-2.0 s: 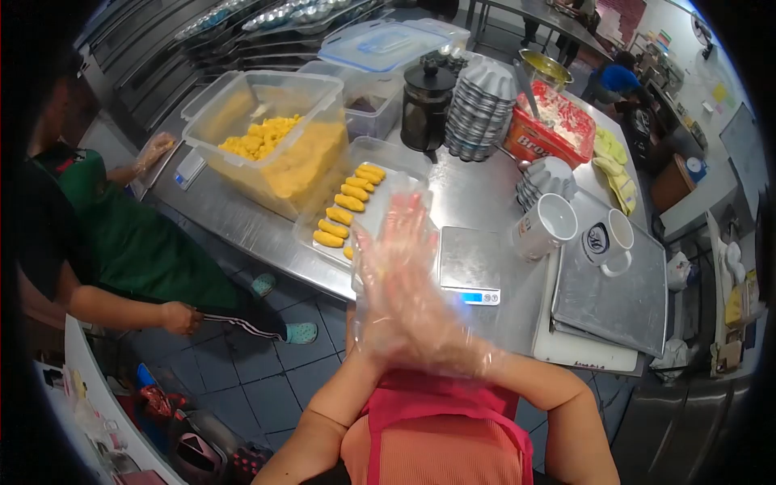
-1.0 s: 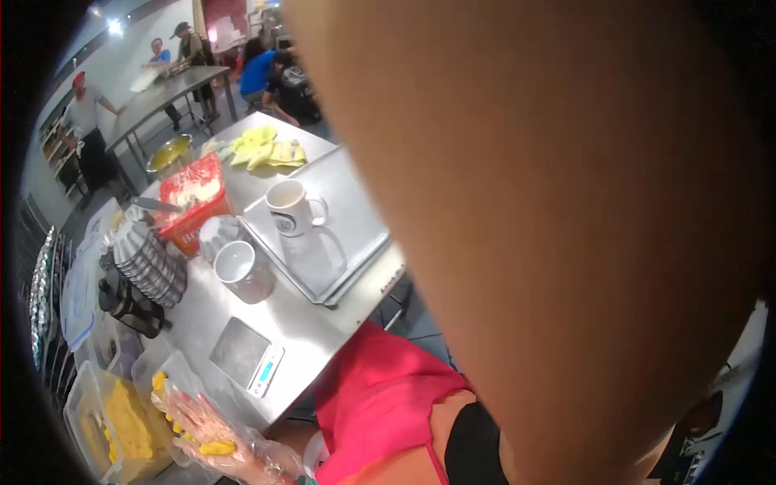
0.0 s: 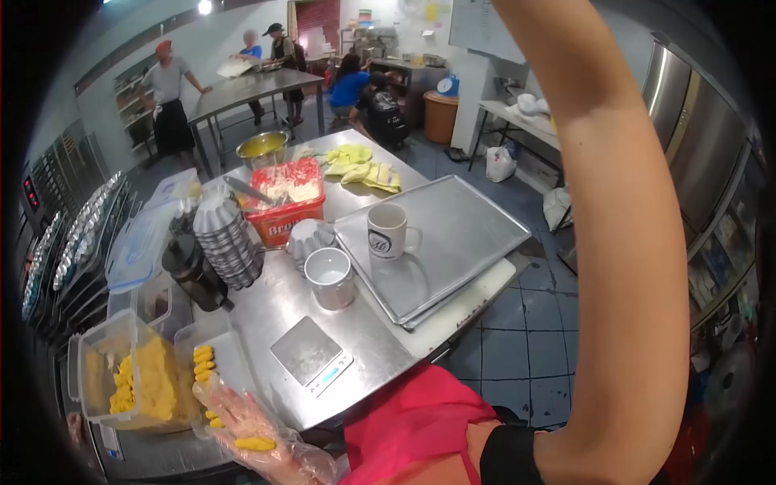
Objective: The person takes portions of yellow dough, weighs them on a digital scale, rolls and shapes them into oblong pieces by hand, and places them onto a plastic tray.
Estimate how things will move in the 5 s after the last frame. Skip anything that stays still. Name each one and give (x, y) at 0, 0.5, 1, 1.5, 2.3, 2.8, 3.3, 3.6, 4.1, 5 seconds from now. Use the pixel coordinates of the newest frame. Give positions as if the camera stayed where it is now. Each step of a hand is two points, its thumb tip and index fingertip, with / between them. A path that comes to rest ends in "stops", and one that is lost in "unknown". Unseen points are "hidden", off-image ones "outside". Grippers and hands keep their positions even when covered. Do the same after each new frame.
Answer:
yellow dough piece: (255, 444) (248, 453) (239, 471) (234, 398) (242, 405) stops
yellow dough piece: hidden hidden hidden hidden hidden hidden hidden hidden (107, 360) (86, 351)
left hand: (211, 431)/(209, 391) (206, 451)/(195, 409) outside/(185, 442) outside/(183, 480) outside/(204, 470) outside/(193, 470) outside/(202, 481) outside outside/(185, 479) (76, 358)/(77, 343)
right hand: (494, 183)/(489, 164) (472, 172)/(465, 158) (247, 480)/(231, 469) (241, 400)/(237, 390) (143, 383)/(142, 379) (140, 382)/(137, 373) (158, 371)/(152, 369) (155, 379)/(151, 373) (121, 374)/(108, 351) (81, 352)/(81, 346)

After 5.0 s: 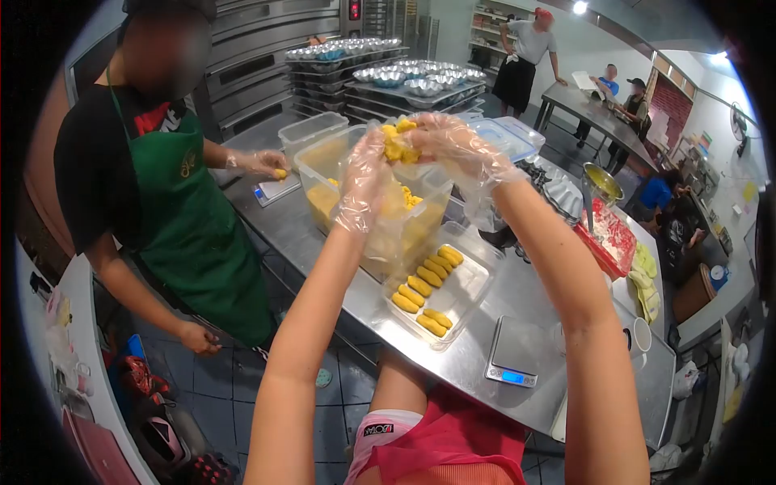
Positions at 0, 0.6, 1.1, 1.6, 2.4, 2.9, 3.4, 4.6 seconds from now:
yellow dough piece: (399, 141) (400, 147) (394, 152) (395, 148) (398, 142) (357, 149) (364, 151) (609, 403)
left hand: (377, 131)/(388, 125) (388, 140)/(385, 133) (393, 141)/(383, 131) (384, 137)/(380, 131) (402, 146)/(402, 133) (345, 125)/(354, 130) (337, 127)/(371, 141) (632, 382)/(635, 368)
right hand: (407, 138)/(399, 133) (407, 138)/(408, 141) (401, 151)/(398, 147) (410, 142)/(404, 136) (414, 143)/(407, 138) (415, 166)/(412, 160) (455, 156)/(445, 153) (620, 424)/(625, 389)

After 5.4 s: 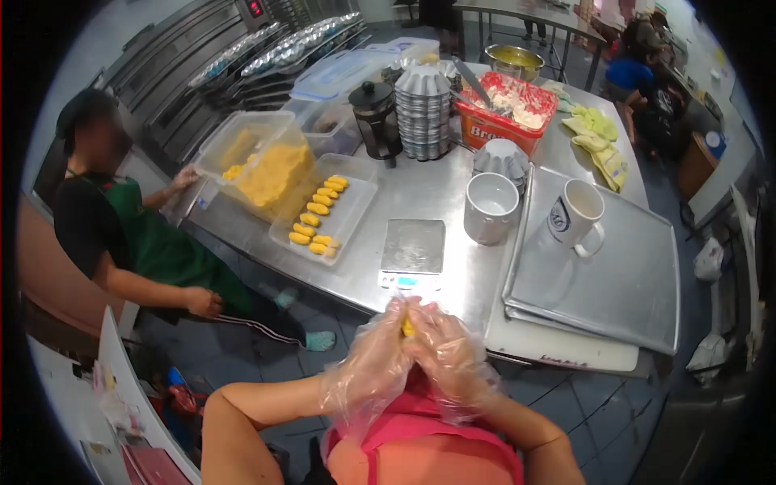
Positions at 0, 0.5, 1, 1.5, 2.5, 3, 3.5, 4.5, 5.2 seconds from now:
yellow dough piece: (409, 326) (412, 302) (415, 277) (400, 273) (398, 242) (400, 244) (355, 260) (291, 276) (372, 255)
left hand: (403, 313)/(416, 303) (339, 278)/(368, 251) (370, 252)/(404, 240) (363, 246)/(391, 250) (339, 248)/(360, 234) (344, 247)/(361, 235) (356, 245)/(387, 249) (288, 264)/(307, 259) (351, 242)/(394, 225)
right hand: (410, 347)/(411, 319) (331, 322)/(348, 264) (439, 274)/(433, 226) (418, 291)/(419, 264) (471, 257)/(468, 249) (423, 252)/(422, 234) (382, 264)/(370, 243) (243, 136)/(235, 116) (385, 280)/(381, 262)

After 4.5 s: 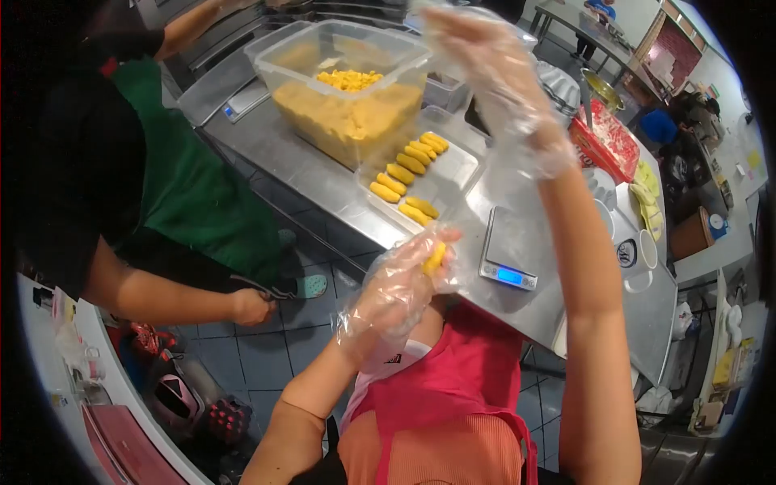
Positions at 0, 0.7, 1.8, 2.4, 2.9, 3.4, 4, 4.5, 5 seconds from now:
yellow dough piece: (435, 256) (538, 256) hidden (501, 268) (540, 234) (525, 243) (525, 243) (510, 184) (430, 200)
left hand: (427, 237)/(446, 235) (523, 236)/(547, 227) (505, 233)/(536, 223) (487, 231)/(514, 215) (467, 218)/(496, 198) (452, 227)/(475, 215) unknown
right hand: (418, 45)/(409, 14) (534, 282)/(536, 263) (513, 314)/(517, 270) (533, 304)/(529, 264) (537, 253)/(534, 234) (577, 230)/(575, 221) (546, 232)/(543, 224) (514, 196)/(515, 182) (444, 126)/(450, 126)

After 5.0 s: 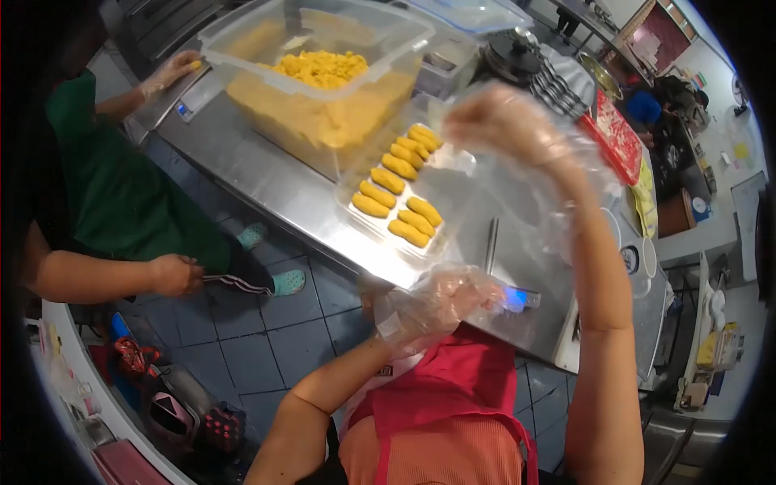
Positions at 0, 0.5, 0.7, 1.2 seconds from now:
right hand: (451, 132)/(456, 129) (326, 107)/(328, 106) (337, 104)/(338, 98) (313, 66)/(308, 62)

